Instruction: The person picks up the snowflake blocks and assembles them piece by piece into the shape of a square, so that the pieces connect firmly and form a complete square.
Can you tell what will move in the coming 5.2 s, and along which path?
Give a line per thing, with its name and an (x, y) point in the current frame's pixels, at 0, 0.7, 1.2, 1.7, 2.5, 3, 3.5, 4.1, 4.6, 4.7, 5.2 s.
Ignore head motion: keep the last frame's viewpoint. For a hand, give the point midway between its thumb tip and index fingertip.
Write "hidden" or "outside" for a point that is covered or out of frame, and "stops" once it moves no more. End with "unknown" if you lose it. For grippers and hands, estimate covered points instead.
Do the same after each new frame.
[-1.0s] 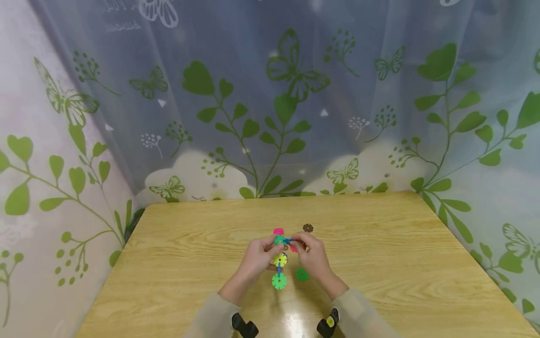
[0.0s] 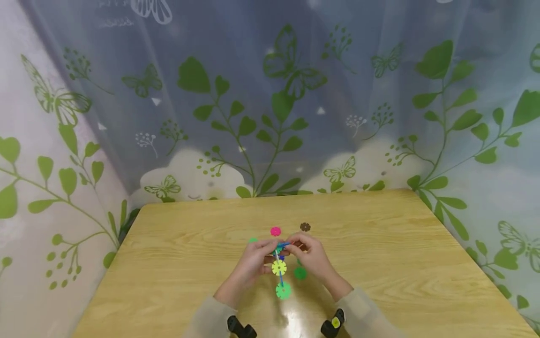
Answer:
teal snowflake block: (301, 260) (301, 260) (301, 260) (303, 258) (297, 248) (290, 241) (289, 236) (286, 240) stops
right hand: (285, 242) (299, 236) (299, 250) (301, 254) (297, 243) (292, 235) (290, 230) (287, 236) (286, 239) (287, 239) (287, 234)

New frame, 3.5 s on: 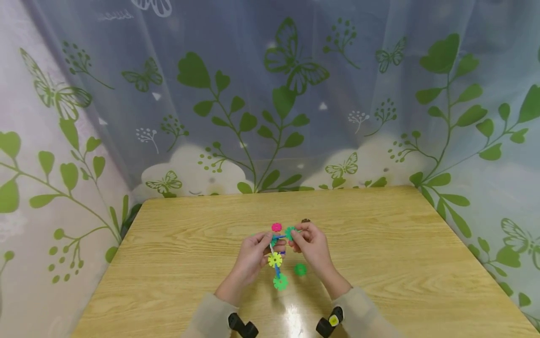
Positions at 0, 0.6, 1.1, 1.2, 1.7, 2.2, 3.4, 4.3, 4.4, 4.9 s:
multicolored snowflake block assembly: (275, 259) (274, 261) (273, 261) (273, 262) (275, 262) (275, 263) (266, 267) stops
blue snowflake block: (278, 238) (278, 240) (277, 241) (277, 241) (277, 240) (274, 244) (268, 244) stops
teal snowflake block: (290, 233) (287, 236) (285, 239) (285, 239) (285, 238) (282, 238) (275, 240) stops
right hand: (291, 227) (288, 233) (288, 236) (288, 236) (289, 231) (287, 231) (289, 239) (294, 263) stops

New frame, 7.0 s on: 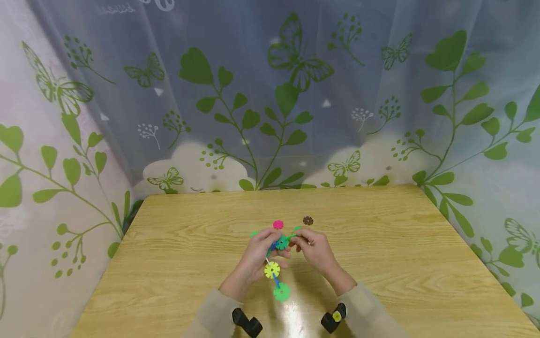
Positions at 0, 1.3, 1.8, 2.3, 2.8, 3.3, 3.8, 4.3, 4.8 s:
green snowflake block: (291, 238) (292, 239) (289, 241) (282, 237) (281, 236) (283, 236) (280, 233) stops
brown snowflake block: (308, 221) (308, 221) (308, 221) (308, 221) (308, 221) (307, 221) (308, 222) (304, 218) (291, 222)
right hand: (289, 236) (293, 235) (289, 236) (299, 228) (305, 218) (306, 217) (308, 218) (304, 214) (293, 216)

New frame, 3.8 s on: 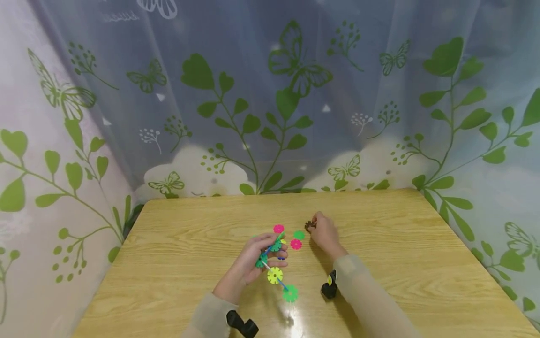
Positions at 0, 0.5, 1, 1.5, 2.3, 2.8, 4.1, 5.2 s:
multicolored snowflake block assembly: (272, 270) (273, 269) (273, 269) (273, 271) (268, 275) (272, 274) (279, 279) (271, 274)
blue snowflake block: (267, 251) (267, 249) (268, 250) (269, 252) (266, 256) (269, 255) (275, 272) (264, 269)
teal snowflake block: (275, 245) (276, 244) (276, 245) (277, 247) (275, 252) (277, 249) (279, 260) (266, 258)
green snowflake block: (281, 237) (280, 235) (281, 235) (283, 238) (282, 243) (284, 240) (283, 249) (269, 246)
brown snowflake block: (309, 225) (304, 221) (292, 226) (290, 230) (288, 236) (288, 234) (286, 240) (272, 237)
right hand: (308, 222) (305, 218) (293, 220) (291, 225) (287, 231) (289, 227) (285, 232) (297, 231)

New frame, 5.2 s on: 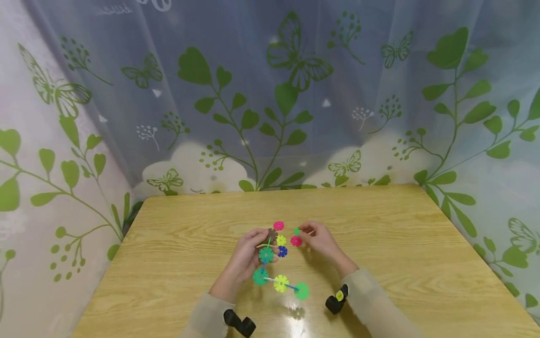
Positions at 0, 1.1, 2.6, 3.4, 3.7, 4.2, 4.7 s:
green snowflake block: (298, 232) (300, 230) (284, 232) (282, 234) (283, 233) (283, 234) (276, 236)
right hand: (297, 228) (299, 228) (285, 232) (285, 235) (286, 233) (284, 233) (282, 233)

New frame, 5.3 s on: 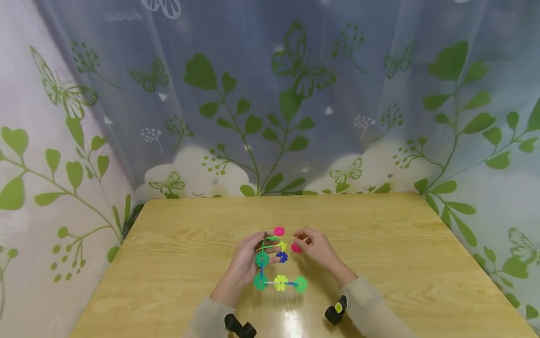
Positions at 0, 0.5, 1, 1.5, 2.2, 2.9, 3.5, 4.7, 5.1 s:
blue snowflake block: (261, 270) (259, 270) (259, 270) (261, 272) (263, 272) (268, 273) (268, 274) (265, 283) (261, 283)
teal snowflake block: (262, 259) (260, 259) (259, 259) (262, 259) (263, 260) (266, 261) (266, 262) (263, 272) (257, 272)
green snowflake block: (262, 247) (260, 247) (260, 247) (262, 247) (263, 249) (265, 250) (265, 251) (259, 259) (253, 259)
green snowflake block: (272, 238) (269, 237) (269, 237) (271, 238) (271, 238) (271, 239) (271, 240) (265, 247) (259, 248)
pink snowflake block: (296, 247) (296, 247) (297, 247) (298, 246) (288, 238) (283, 237) (281, 237) (275, 242) (269, 243)

